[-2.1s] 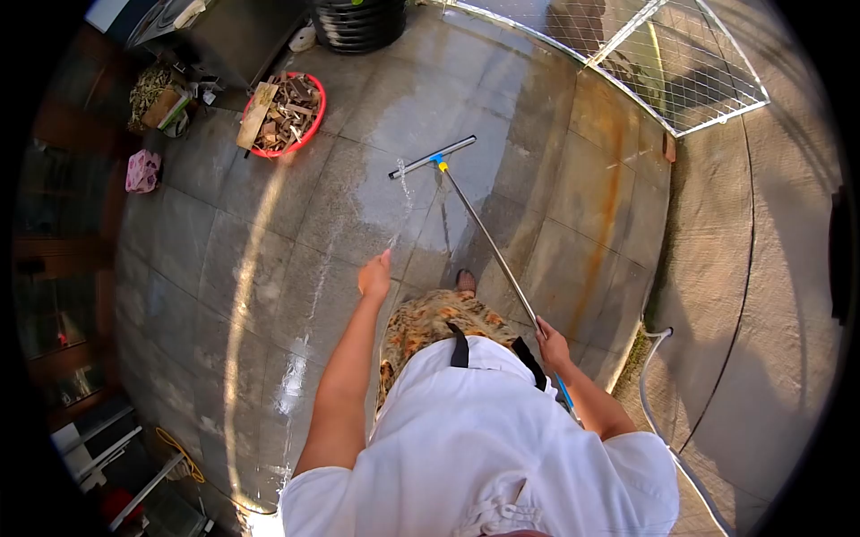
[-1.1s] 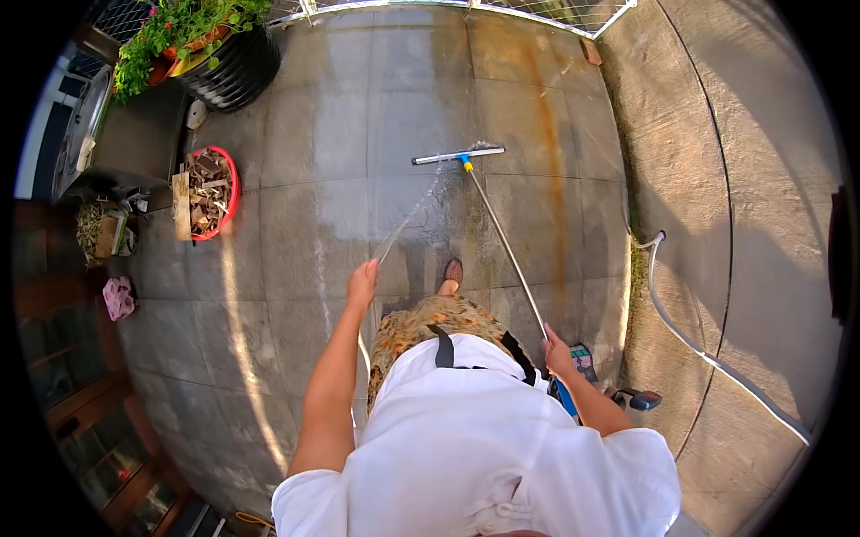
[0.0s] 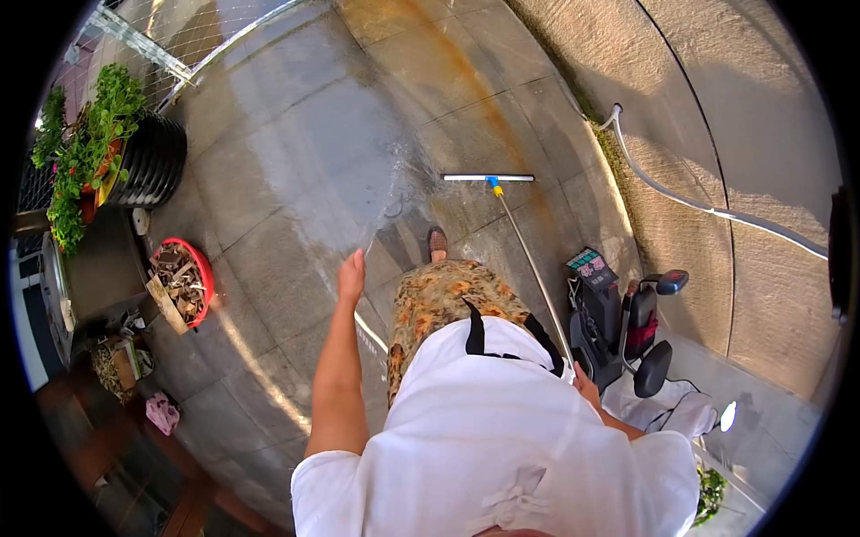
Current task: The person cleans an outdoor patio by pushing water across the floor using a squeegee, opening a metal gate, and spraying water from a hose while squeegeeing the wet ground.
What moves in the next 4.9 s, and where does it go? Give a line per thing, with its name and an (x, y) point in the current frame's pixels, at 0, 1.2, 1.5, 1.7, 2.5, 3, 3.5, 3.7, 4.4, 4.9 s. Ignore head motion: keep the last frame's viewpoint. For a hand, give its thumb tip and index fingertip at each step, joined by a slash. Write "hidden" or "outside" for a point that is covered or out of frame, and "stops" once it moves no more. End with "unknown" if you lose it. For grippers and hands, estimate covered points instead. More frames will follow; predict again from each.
long-handled floor squeegee: (531, 266) (573, 308) (593, 238) (597, 173) (489, 138) (413, 279) (339, 383) (325, 367) (260, 400) (276, 454)
white and yellow garden hose: (371, 334) (455, 327) (473, 325) (482, 357) (512, 461) (480, 488) (451, 522) (439, 514) (400, 515) (403, 521)
left hand: (359, 251)/(361, 265) (508, 233)/(496, 248) (515, 211)/(507, 228) (492, 200)/(489, 218) (433, 330)/(455, 327) (426, 428)/(440, 415) (379, 472)/(385, 464) (377, 474)/(382, 465) (333, 478)/(337, 469) (323, 487)/(323, 478)
right hand: (574, 380)/(577, 363) (582, 416)/(586, 400) (606, 316)/(608, 303) (620, 248)/(618, 236) (576, 149)/(562, 141) (499, 194)/(475, 199) (354, 314)/(343, 321) (318, 281)/(310, 285) (213, 336)/(216, 346) (222, 416)/(228, 420)

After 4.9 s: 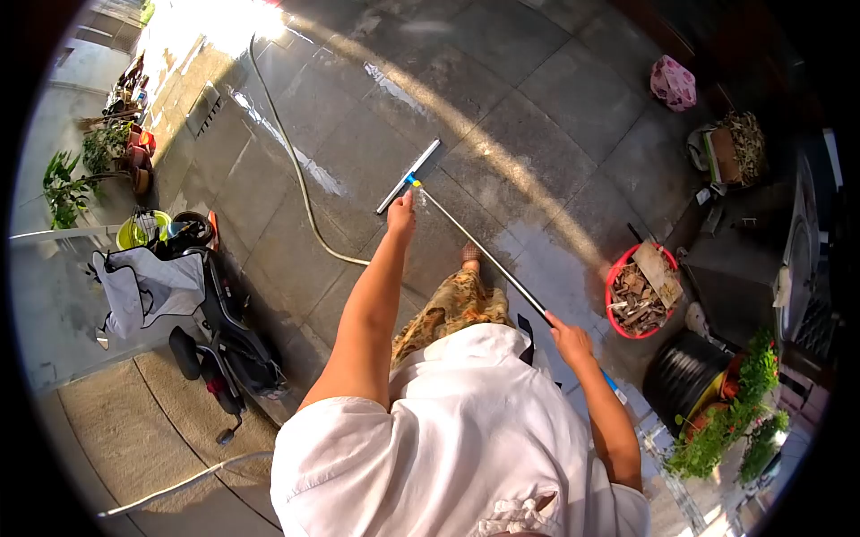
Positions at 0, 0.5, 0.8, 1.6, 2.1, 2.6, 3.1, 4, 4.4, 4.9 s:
long-handled floor squeegee: (485, 251) (548, 172) (579, 142) (590, 21) outside outside outside outside outside outside
white and yellow garden hose: (290, 153) (290, 102) (303, 68) outside outside outside stops
left hand: (410, 191)/(414, 204) (368, 137)/(378, 150) (393, 111)/(403, 125) outside outside outside outside outside outside outside
right hand: (553, 332)/(549, 315) (622, 265)/(618, 248) (650, 233)/(647, 216) (657, 75)/(651, 69) (659, 21)/(658, 21) (663, 11)/(660, 9) outside outside outside outside

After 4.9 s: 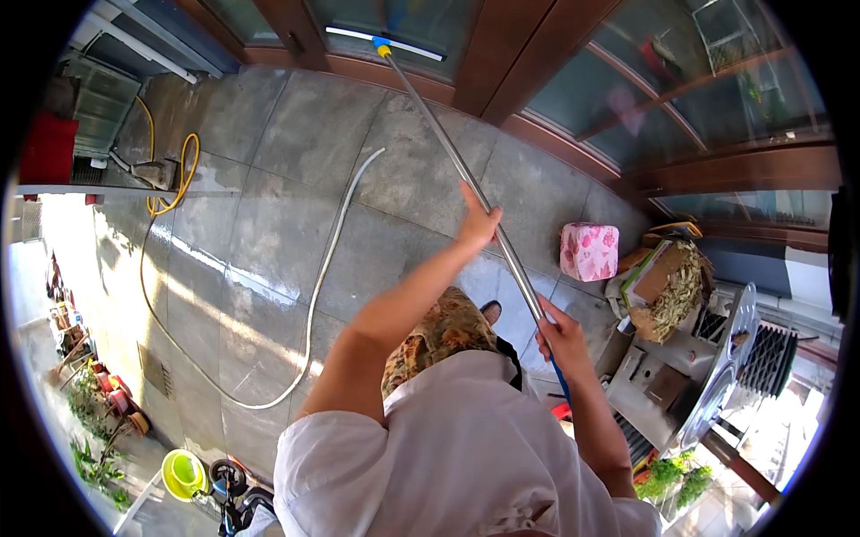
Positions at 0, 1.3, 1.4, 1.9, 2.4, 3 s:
long-handled floor squeegee: (466, 177) (365, 216) (372, 229) (502, 348) (541, 405) (345, 320)
left hand: (499, 210)/(455, 187) (369, 229)/(368, 211) (375, 245)/(378, 228) (521, 365)/(520, 362) (562, 436)/(560, 433) (362, 319)/(363, 312)
right hand: (541, 322)/(540, 300) (448, 290)/(441, 265) (457, 304)/(452, 279) (586, 448)/(587, 431) (610, 512)/(614, 499) (434, 379)/(428, 363)

